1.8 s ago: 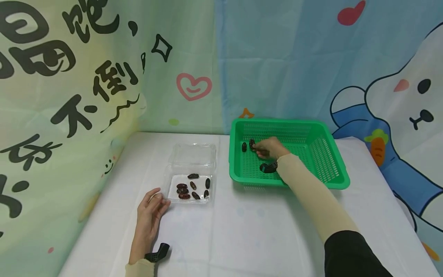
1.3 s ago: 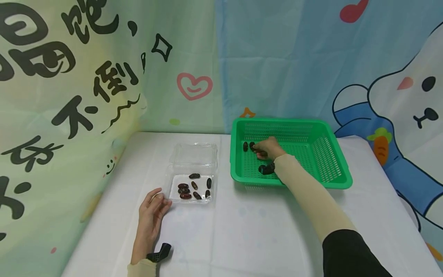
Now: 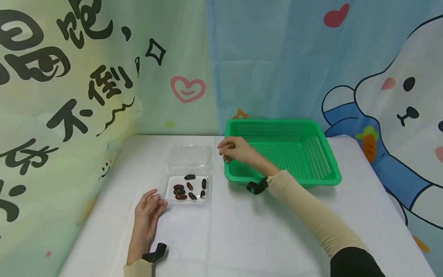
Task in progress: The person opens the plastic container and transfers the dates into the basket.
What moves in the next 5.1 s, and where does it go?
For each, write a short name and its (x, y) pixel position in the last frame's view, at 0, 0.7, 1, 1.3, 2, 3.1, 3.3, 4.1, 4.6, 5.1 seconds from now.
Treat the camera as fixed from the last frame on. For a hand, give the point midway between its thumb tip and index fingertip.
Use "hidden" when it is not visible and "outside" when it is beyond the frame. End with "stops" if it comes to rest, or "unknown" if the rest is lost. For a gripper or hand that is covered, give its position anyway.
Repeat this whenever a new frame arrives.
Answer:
dark brown date: (179, 187) (179, 187) (179, 187) (179, 187) (179, 186) (177, 174) (185, 166) (223, 141) (247, 138) (253, 144)
right hand: (225, 150) (191, 178) (185, 181) (186, 183) (186, 186) (185, 173) (192, 163) (231, 139) (252, 138) (258, 142)

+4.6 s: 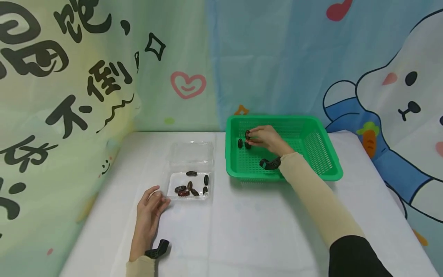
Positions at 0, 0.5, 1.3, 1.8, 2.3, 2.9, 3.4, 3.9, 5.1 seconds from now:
dark brown date: (248, 135) (253, 141) (253, 144) stops
right hand: (253, 134) (258, 138) (257, 142) (259, 142) (260, 142) (249, 134) (227, 139) (207, 159) (190, 183)

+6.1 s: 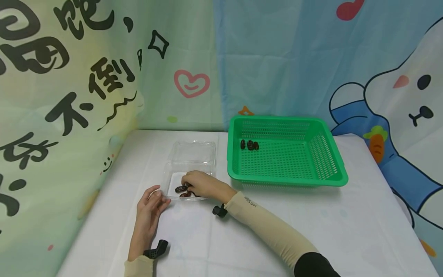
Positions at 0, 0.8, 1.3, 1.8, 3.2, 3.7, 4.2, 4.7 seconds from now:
small brown date: (188, 185) (189, 186) (190, 181) (189, 174) (248, 138) (260, 138) (263, 141) (265, 147)
right hand: (192, 186) (192, 188) (193, 183) (194, 173) (254, 135) (267, 135) (268, 138) (267, 143)

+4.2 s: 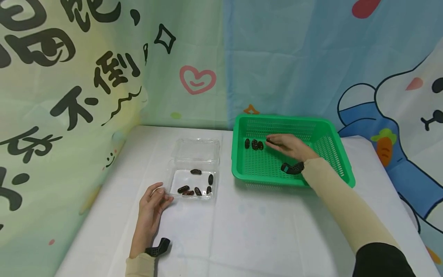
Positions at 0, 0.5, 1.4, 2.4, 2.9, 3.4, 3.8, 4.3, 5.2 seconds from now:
right hand: (274, 137) (272, 143) (270, 141) (248, 137) (222, 155) (204, 172) (194, 180) (191, 188) (190, 190)

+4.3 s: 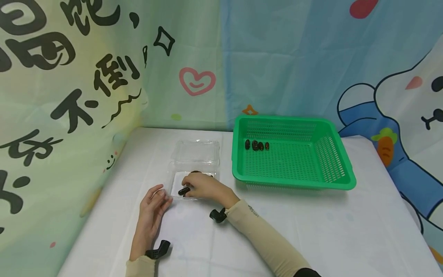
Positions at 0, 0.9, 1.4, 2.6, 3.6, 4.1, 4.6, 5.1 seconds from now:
long dark brown date: (184, 191) (185, 190) (181, 185) (216, 152) (249, 151) (249, 155) stops
right hand: (191, 189) (190, 191) (188, 185) (224, 154) (255, 150) (255, 156) (255, 155) (260, 153)

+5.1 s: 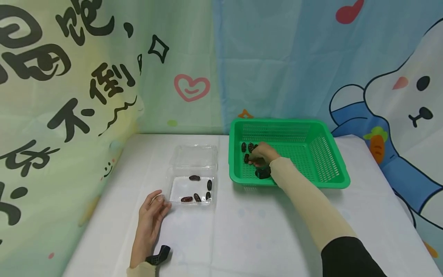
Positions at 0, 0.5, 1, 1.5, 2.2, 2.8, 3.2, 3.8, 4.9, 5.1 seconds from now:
dark brown date: (197, 198) (197, 198) (197, 198) (197, 198) (197, 198) (196, 196) (196, 195) (192, 190) (198, 159) (204, 154)
right hand: (256, 155) (245, 150) (229, 149) (211, 165) (201, 185) (201, 196) (200, 197) (195, 191) (202, 155) (209, 151)

